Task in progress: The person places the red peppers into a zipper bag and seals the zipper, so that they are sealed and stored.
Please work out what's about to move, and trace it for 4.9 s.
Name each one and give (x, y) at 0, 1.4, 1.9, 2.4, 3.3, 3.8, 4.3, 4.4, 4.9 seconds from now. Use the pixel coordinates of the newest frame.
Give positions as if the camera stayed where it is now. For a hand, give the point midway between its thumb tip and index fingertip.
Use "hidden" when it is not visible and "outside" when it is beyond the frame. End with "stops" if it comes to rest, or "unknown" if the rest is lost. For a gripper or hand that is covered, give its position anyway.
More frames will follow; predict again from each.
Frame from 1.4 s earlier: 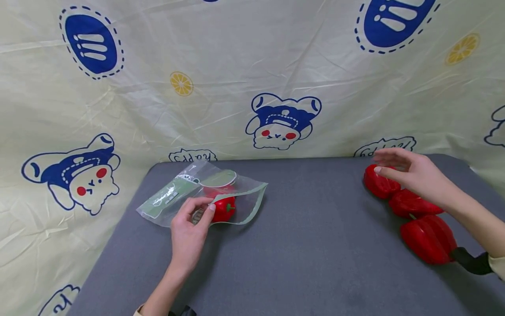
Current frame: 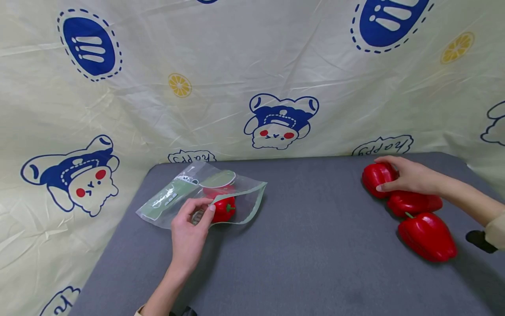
red bell pepper: (379, 180) (373, 175) (364, 171) (345, 176) (301, 205) (274, 211) (255, 215) (252, 214) (238, 212)
right hand: (383, 175) (379, 170) (371, 162) (352, 167) (311, 199) (287, 204) (273, 212) (271, 211) (258, 209)

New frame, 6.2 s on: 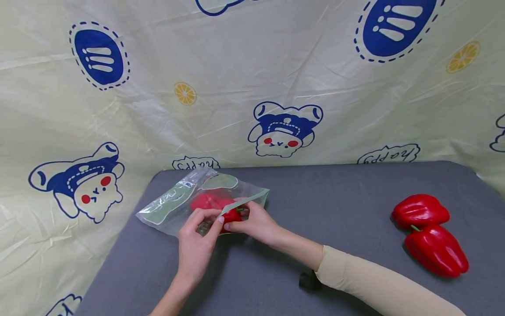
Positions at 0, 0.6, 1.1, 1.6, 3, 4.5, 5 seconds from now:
red bell pepper: (203, 203) (193, 201) (186, 206) stops
right hand: (237, 212) (233, 205) (237, 202) (245, 207) (309, 224) (416, 234) (429, 237)

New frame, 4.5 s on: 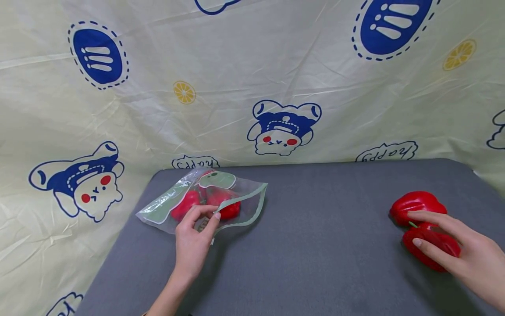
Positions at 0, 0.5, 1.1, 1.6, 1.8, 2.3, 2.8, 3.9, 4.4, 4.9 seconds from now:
red bell pepper: (432, 247) (435, 246) (429, 245) (428, 249) (426, 251) (410, 250) (386, 241) (326, 228) (300, 220) (278, 215)
right hand: (413, 230) (426, 233) (434, 229) (432, 231) (428, 235) (410, 234) (387, 227) (333, 220) (308, 212) (288, 210)

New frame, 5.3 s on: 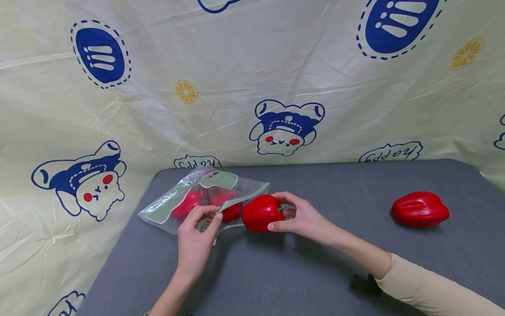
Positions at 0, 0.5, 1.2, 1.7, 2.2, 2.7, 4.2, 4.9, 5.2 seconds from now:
red bell pepper: (225, 204) (225, 204) (217, 199) stops
red bell pepper: (263, 213) (242, 215) (233, 216) (230, 215) (227, 215) (225, 210) (224, 217) stops
right hand: (278, 211) (259, 211) (237, 215) (236, 210) (233, 210) (233, 203) (249, 212) (287, 208) (308, 209)

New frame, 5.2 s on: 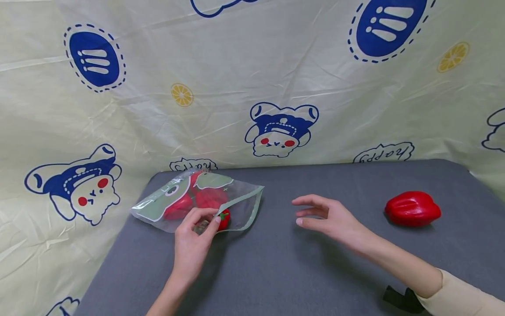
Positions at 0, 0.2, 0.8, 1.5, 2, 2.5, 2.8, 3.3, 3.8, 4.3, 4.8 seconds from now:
red bell pepper: (413, 209) (413, 209) (413, 209) (413, 209) (413, 209) (413, 209) (411, 209) (403, 212) (378, 213) (348, 214) (314, 218)
right hand: (303, 210) (315, 211) (357, 210) (400, 213) (429, 209) (423, 203) (420, 206) (415, 209) (392, 212) (362, 214) (329, 217)

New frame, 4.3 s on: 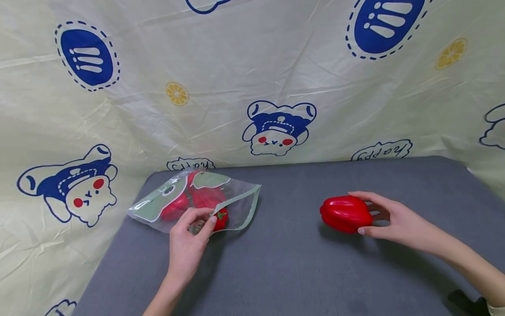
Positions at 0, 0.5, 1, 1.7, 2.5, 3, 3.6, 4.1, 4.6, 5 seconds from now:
clear zipper bag with green print: (195, 200) (195, 200) (194, 200) (194, 201) (191, 200) (187, 199) (187, 200) (187, 202) (184, 205) (179, 209)
red bell pepper: (208, 198) (208, 198) (208, 198) (208, 198) (203, 197) (197, 197) (197, 197) (195, 197) (191, 199) (186, 201)
red bell pepper: (218, 219) (218, 219) (218, 219) (218, 219) (203, 211) (192, 211) (192, 210) (195, 210) (183, 221) (179, 226)
red bell pepper: (346, 214) (312, 219) (281, 221) (250, 217) (229, 218) (222, 216) (226, 212) (232, 206) (223, 205) (218, 205)
red bell pepper: (175, 208) (175, 208) (175, 208) (175, 208) (172, 207) (167, 205) (167, 207) (168, 209) (165, 213) (162, 216)
red bell pepper: (194, 181) (194, 181) (194, 181) (194, 181) (194, 181) (190, 178) (188, 179) (186, 180) (182, 183) (176, 185)
right hand: (360, 212) (327, 216) (295, 216) (267, 211) (241, 213) (231, 211) (240, 204) (248, 199) (232, 203) (229, 202)

